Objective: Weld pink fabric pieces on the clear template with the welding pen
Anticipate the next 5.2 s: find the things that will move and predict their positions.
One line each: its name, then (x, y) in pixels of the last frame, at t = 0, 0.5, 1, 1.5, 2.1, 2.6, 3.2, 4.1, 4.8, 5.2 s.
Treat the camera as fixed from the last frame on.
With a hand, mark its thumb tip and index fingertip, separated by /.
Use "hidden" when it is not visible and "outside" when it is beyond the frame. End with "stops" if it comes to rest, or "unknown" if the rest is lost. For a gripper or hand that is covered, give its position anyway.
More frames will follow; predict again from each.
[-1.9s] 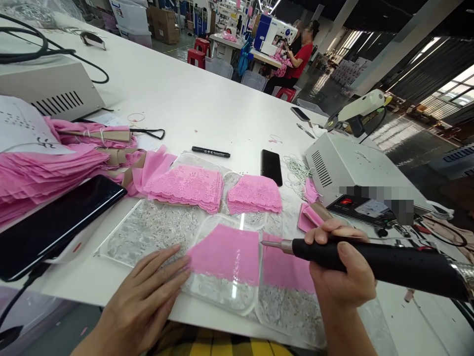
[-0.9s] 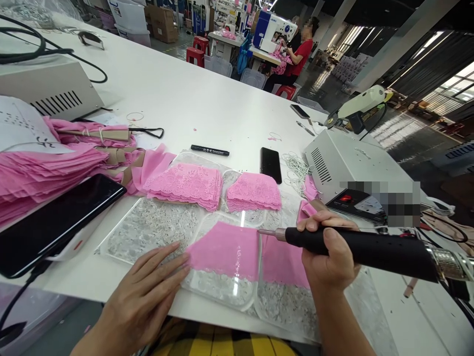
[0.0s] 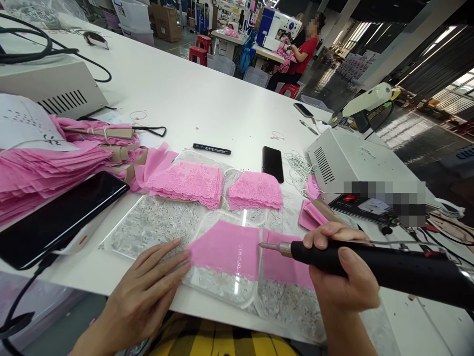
black welding pen: (370, 264) (374, 279) (411, 290) (441, 319) (454, 325) (454, 325) outside (445, 269) (386, 239) (383, 235)
left hand: (170, 279)/(193, 268) (171, 278)/(194, 267) (203, 268)/(222, 262) (265, 234)/(269, 230) (269, 235)/(271, 232) (270, 225)/(266, 228) (290, 269)/(294, 254) (274, 255)/(278, 249) (270, 268)/(281, 254) (269, 266)/(280, 252)
right hand: (341, 249)/(337, 241) (342, 262)/(336, 254) (388, 273)/(382, 262) (415, 299)/(410, 286) (415, 299)/(411, 283) (416, 299)/(412, 284) (438, 282)/(437, 273) (404, 246)/(400, 235) (351, 223)/(347, 216) (347, 222)/(346, 214)

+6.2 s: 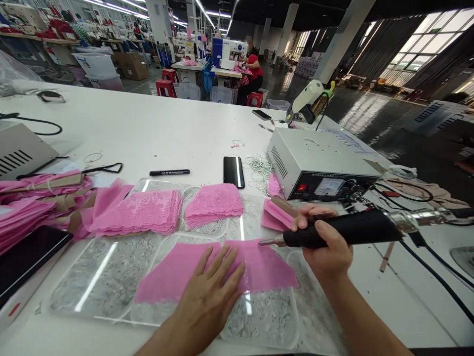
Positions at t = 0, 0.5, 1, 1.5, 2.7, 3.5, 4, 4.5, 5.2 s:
black welding pen: (344, 229) (344, 223) (347, 227) (347, 227) (295, 241) (299, 253) (341, 244) (318, 242) (337, 241)
left hand: (237, 283)/(245, 267) (238, 284)/(247, 266) (238, 284)/(247, 265) (240, 285)/(246, 265) (225, 325)/(234, 307) (226, 329)/(236, 313) (228, 283)/(234, 263) (234, 285)/(236, 261) (232, 284)/(235, 261)
right hand: (317, 222)/(313, 217) (320, 215)/(316, 211) (322, 220)/(319, 215) (320, 220)/(319, 218) (270, 235)/(270, 233) (275, 247)/(271, 244) (313, 230)/(312, 226) (291, 232)/(290, 226) (310, 230)/(309, 225)

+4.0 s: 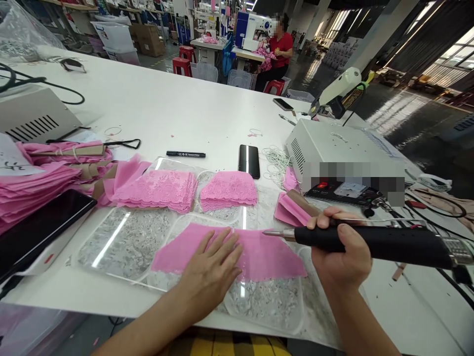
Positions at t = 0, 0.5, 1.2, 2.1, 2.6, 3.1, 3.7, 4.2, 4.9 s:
black welding pen: (370, 243) (346, 239) (366, 240) (416, 263) (397, 260) (424, 273) (430, 282) (451, 299) (471, 324)
left hand: (238, 264)/(245, 247) (243, 267)/(247, 246) (241, 266)/(246, 245) (236, 262)/(245, 244) (235, 262)/(246, 244) (235, 261)/(246, 243) (235, 262)/(246, 244) (236, 261)/(247, 244) (276, 300)/(282, 284)
right hand: (338, 226)/(337, 221) (314, 225)/(313, 218) (335, 226)/(334, 221) (379, 242)/(377, 238) (368, 241)/(365, 237) (387, 250)/(382, 246) (399, 259)/(393, 254) (410, 272)/(405, 266) (437, 297)/(431, 288)

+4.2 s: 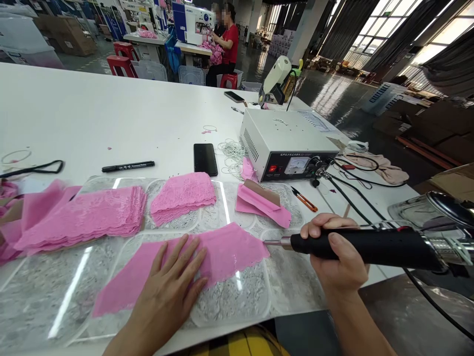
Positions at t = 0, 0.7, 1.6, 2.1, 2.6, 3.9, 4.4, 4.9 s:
black welding pen: (363, 246) (379, 260) (379, 263) (352, 276) (323, 291) hidden hidden hidden
pink lined fabric panel: (134, 276) (134, 276) (134, 276) (134, 276) (164, 284) (81, 225) (72, 227) hidden
pink lined fabric panel: (228, 251) (228, 251) (228, 251) (225, 242) (184, 266) (133, 203) (104, 218) hidden
left hand: (199, 272)/(208, 250) (238, 300)/(244, 280) (256, 309)/(256, 290) (266, 259)/(265, 251) (137, 270)/(141, 273) (47, 206)/(60, 208) (65, 242)/(77, 236) (165, 205)/(165, 196)
right hand: (332, 235)/(328, 231) (354, 248)/(350, 242) (357, 249)/(355, 244) unknown

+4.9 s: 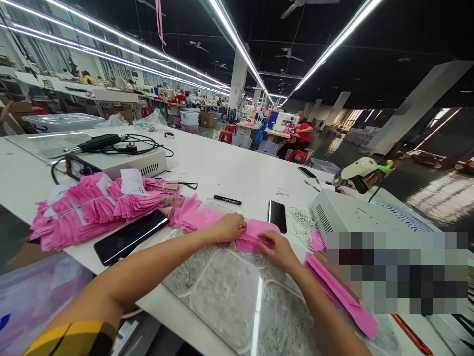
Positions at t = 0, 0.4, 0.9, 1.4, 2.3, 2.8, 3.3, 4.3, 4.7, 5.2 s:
pink lace piece: hidden (220, 227) (223, 281) stops
pink lace piece: hidden hidden (257, 235) (258, 234) (258, 233) (257, 234) (259, 234) (284, 223) (309, 310) (307, 312)
left hand: (249, 233)/(249, 226) (234, 243)/(233, 250) (227, 245)/(226, 250) (245, 239)/(245, 233) (245, 241)/(245, 235) (245, 238)/(245, 233) (244, 237)/(243, 231) (280, 233)/(274, 225) (276, 315)/(277, 312) (318, 270)/(315, 262)
right hand: (257, 242)/(256, 237) (274, 254)/(265, 251) (257, 243)/(251, 241) (253, 237)/(253, 237) (257, 240)/(253, 243) (257, 239)/(253, 242) (241, 233)/(243, 230) (297, 211)/(295, 216) (331, 318)/(338, 336) (328, 281)/(319, 279)

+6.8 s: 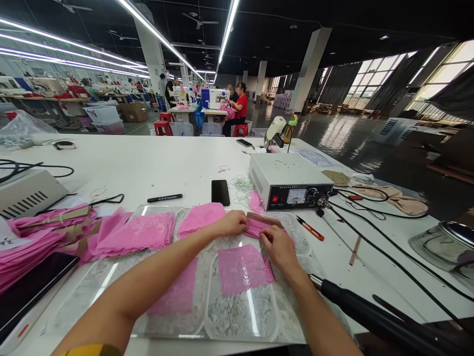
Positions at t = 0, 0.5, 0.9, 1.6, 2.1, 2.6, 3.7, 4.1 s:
plain pink fabric piece: (257, 226) (258, 224) (256, 222) (245, 265) (249, 266) (250, 268) (219, 277) (166, 296)
left hand: (253, 229)/(252, 223) (254, 221)/(253, 217) (252, 215)/(249, 214) (228, 282)/(226, 291) (231, 275)/(231, 279) (237, 257)/(237, 262) (205, 257)/(204, 277) (162, 266)/(172, 282)
right hand: (263, 234)/(258, 236) (263, 229)/(260, 231) (269, 225)/(264, 224) (270, 276)/(262, 272) (276, 273)/(267, 270) (282, 275)/(266, 266) (209, 257)/(215, 253) (164, 279)/(166, 270)

